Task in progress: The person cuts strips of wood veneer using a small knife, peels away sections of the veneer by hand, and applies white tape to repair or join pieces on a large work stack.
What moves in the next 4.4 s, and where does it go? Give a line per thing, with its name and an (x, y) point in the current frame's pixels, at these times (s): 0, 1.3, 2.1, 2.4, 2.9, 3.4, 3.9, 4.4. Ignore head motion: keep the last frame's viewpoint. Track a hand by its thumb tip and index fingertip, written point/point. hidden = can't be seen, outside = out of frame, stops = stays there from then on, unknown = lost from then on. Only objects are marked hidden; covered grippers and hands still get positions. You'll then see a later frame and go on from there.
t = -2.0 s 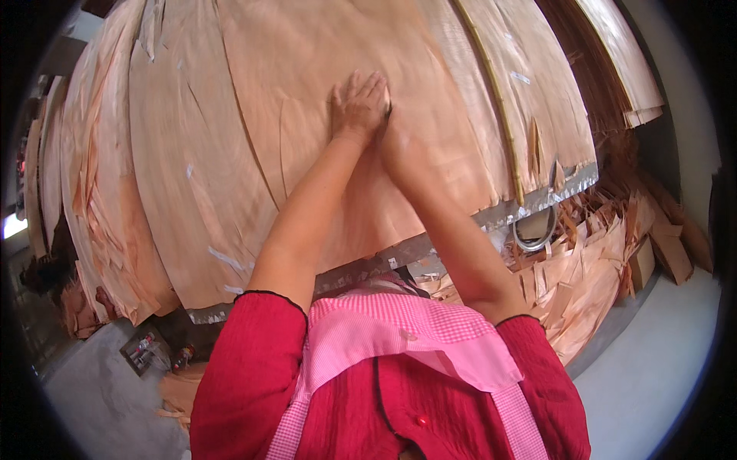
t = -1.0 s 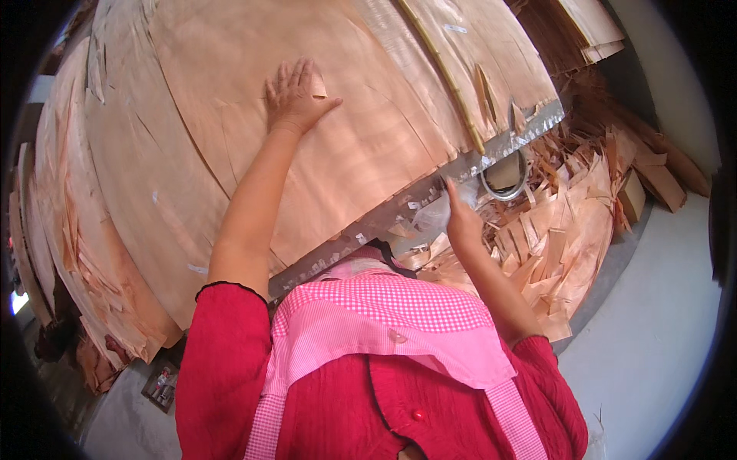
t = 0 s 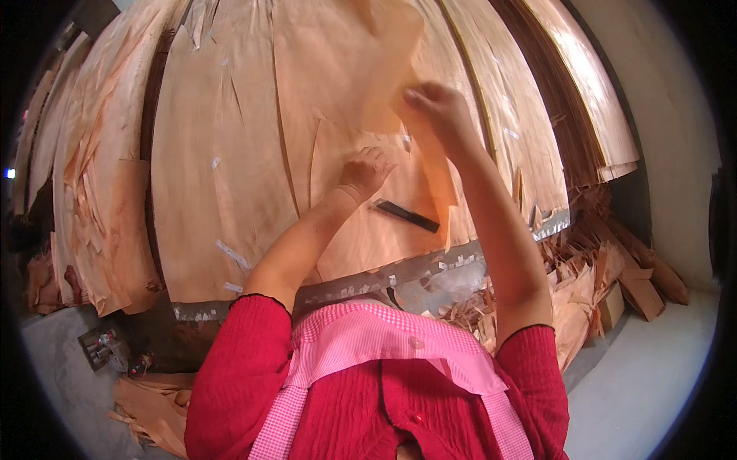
short white tape strip: hidden hidden (407, 143) (377, 135) (411, 120) (452, 105) (373, 145) (383, 143)
left hand: (392, 164)/(385, 160) (307, 259)/(301, 251) (329, 155)/(330, 140) (327, 144)/(329, 143) (333, 132)/(328, 115) (357, 146)/(359, 129) (367, 150)/(367, 131) (378, 149)/(377, 144)
right hand: (407, 94)/(409, 97) (551, 216)/(544, 214) (414, 136)/(395, 122) (323, 123)/(333, 115) (360, 121)/(360, 121) (449, 107)/(443, 103) (385, 141)/(384, 136) (389, 138)/(389, 137)

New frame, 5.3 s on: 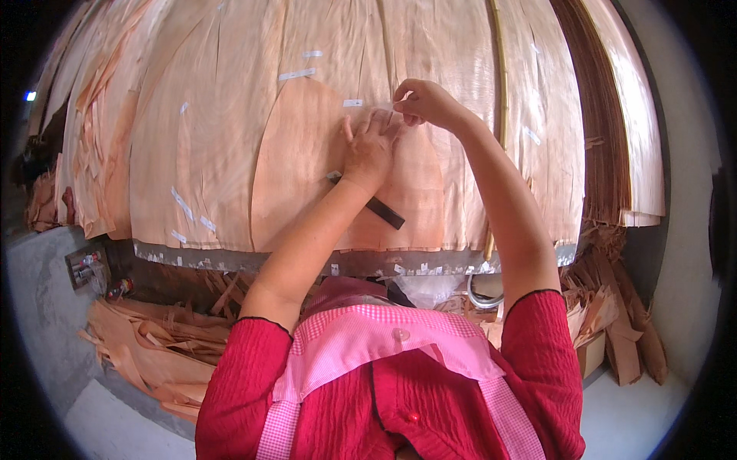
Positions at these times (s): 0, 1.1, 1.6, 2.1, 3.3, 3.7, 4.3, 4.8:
short white tape strip: (388, 108) (384, 123) (390, 121) hidden hidden hidden hidden hidden
long white tape strip: hidden hidden hidden hidden (498, 331) (496, 299) (377, 321) (373, 323)
left hand: (398, 140)/(397, 123) (370, 148)/(370, 133) (403, 157)/(398, 125) (395, 286)/(387, 272) (497, 338)/(490, 333) (494, 298)/(488, 293) (194, 362)/(191, 359) (369, 321)/(362, 318)
right hand: (398, 107)/(399, 108) (394, 129)/(390, 126) (448, 182)/(454, 175) (445, 311)/(445, 307) (508, 329)/(511, 318) (498, 307)/(505, 300) (473, 306)/(490, 279) (371, 339)/(363, 328)

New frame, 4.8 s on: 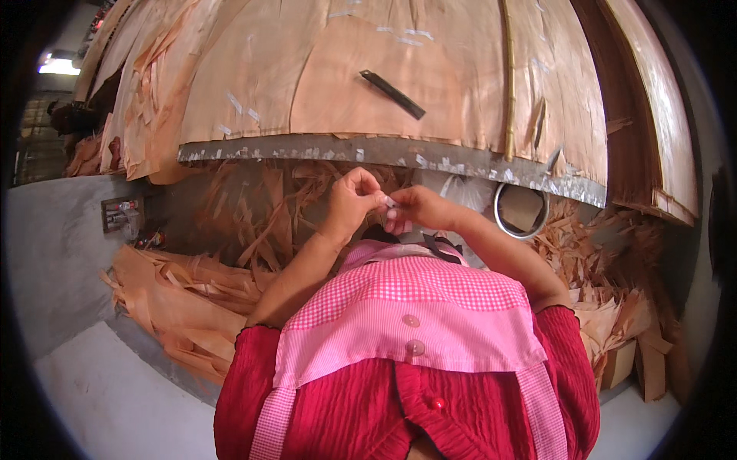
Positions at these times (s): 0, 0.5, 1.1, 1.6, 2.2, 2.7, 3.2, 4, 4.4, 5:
small black knife: (393, 94) (388, 107) (424, 173) (434, 193) (399, 123) (385, 101) (459, 108) (470, 114) (475, 115) (570, 156)
long white tape strip: (389, 202) (364, 168) (410, 193) (414, 200) (344, 127) (340, 125) (388, 128) (396, 128) (375, 126) (362, 121)
small veneer scrap: hidden (344, 136) (340, 135) (271, 219) hidden hidden hidden hidden hidden hidden
left hand: (385, 197)/(378, 190) (357, 164)/(355, 161) (344, 138)/(341, 142) (292, 272)/(287, 270) (291, 121)/(287, 124) (285, 102)/(281, 96) (335, 100)/(327, 78) (392, 94)/(357, 79) (436, 95)/(407, 78) (388, 99)/(349, 92)
right hand: (386, 219)/(380, 214) (394, 127)/(396, 120) (406, 176)/(401, 175) (418, 199)/(422, 204) (394, 142)/(394, 145) (384, 121)/(396, 130) (457, 133)/(462, 138) (465, 132)/(474, 143) (474, 137)/(477, 142) (548, 160)/(540, 158)

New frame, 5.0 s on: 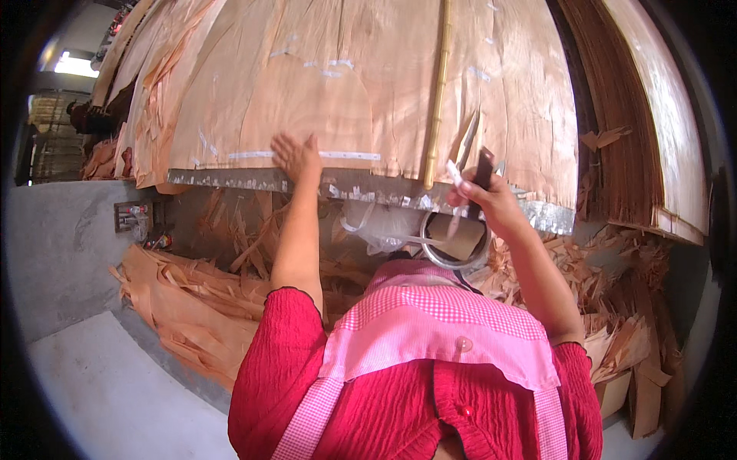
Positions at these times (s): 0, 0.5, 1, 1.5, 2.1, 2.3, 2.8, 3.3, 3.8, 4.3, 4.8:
small black knife: (480, 178) (592, 233) (486, 131) (416, 99) (275, 90) (247, 102) (612, 252) (614, 272) (616, 176) (583, 136) (571, 115)
left hand: (320, 130)/(287, 126) (449, 181)/(419, 146) (357, 143)/(352, 132) (383, 129)/(386, 118) (268, 110)/(271, 110) (254, 127)/(254, 117) (474, 172)/(481, 158) (518, 168)/(517, 144) (520, 168)/(508, 149) (533, 66)/(518, 42) (545, 67)/(519, 44)
right hand: (462, 184)/(456, 182) (585, 227)/(583, 229) (473, 148)/(484, 155) (422, 105)/(432, 103) (270, 118)/(270, 117) (265, 113)/(269, 113) (608, 237)/(603, 240) (611, 262)/(608, 265) (611, 167)/(609, 168) (579, 133)/(578, 137) (565, 111)/(565, 114)

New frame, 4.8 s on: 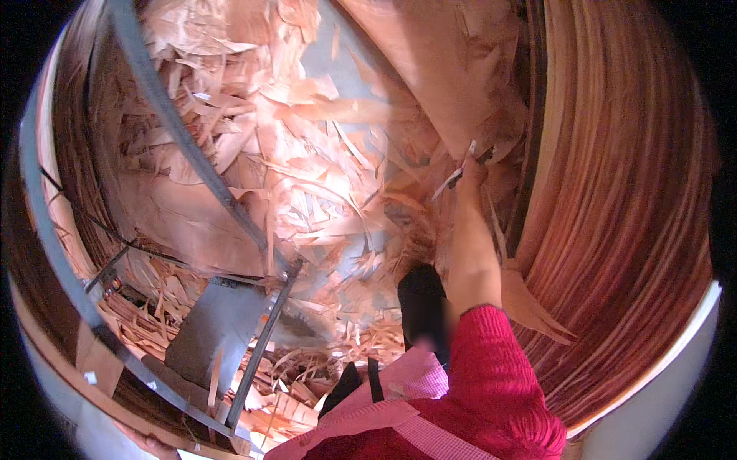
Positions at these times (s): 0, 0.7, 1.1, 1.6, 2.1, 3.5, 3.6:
small black knife: (483, 156) hidden outside (90, 426) (55, 377) hidden hidden
veneer sheet with knot hole: (432, 63) hidden hidden (104, 344) (90, 326) (141, 430) (142, 427)

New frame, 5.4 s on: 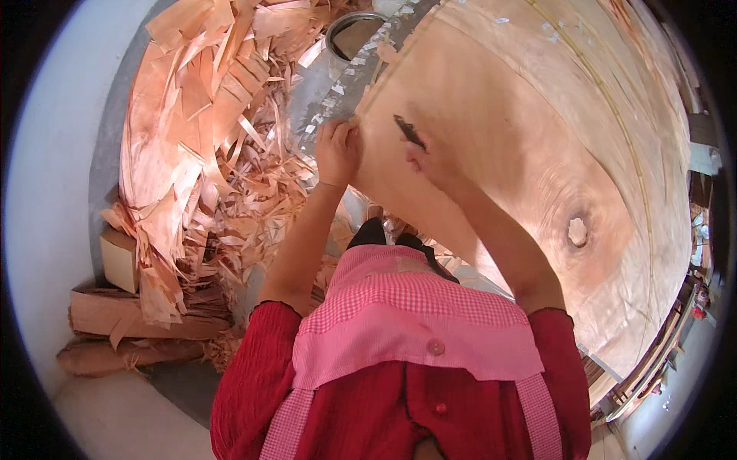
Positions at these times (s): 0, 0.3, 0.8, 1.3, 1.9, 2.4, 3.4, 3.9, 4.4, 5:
small black knife: (410, 133) (397, 130) (391, 134) (405, 155) (423, 181) (552, 196) (509, 98) (564, 165) (573, 270) (549, 176)
veneer sheet with knot hole: (489, 167) (488, 158) (476, 163) (484, 161) (506, 174) stops
long narrow veneer strip: hidden hidden hidden hidden hidden hidden hidden (543, 119) (576, 201) (565, 120)
left hand: (355, 131)/(353, 126) (350, 132)/(350, 125) (354, 136)/(353, 127) (353, 151)/(351, 135) (416, 127)/(415, 102) (423, 111)/(417, 84) (450, 78)/(447, 52) (465, 94)/(451, 58) (451, 81)/(444, 64) (463, 94)/(462, 71)
right hand: (411, 146)/(407, 143) (392, 136)/(390, 137) (392, 136)/(390, 142) (353, 145)/(353, 122) (418, 184)/(416, 173) (554, 210)/(552, 186) (509, 99)/(508, 89) (565, 167)/(571, 153) (582, 281)/(587, 264) (560, 194)/(557, 181)

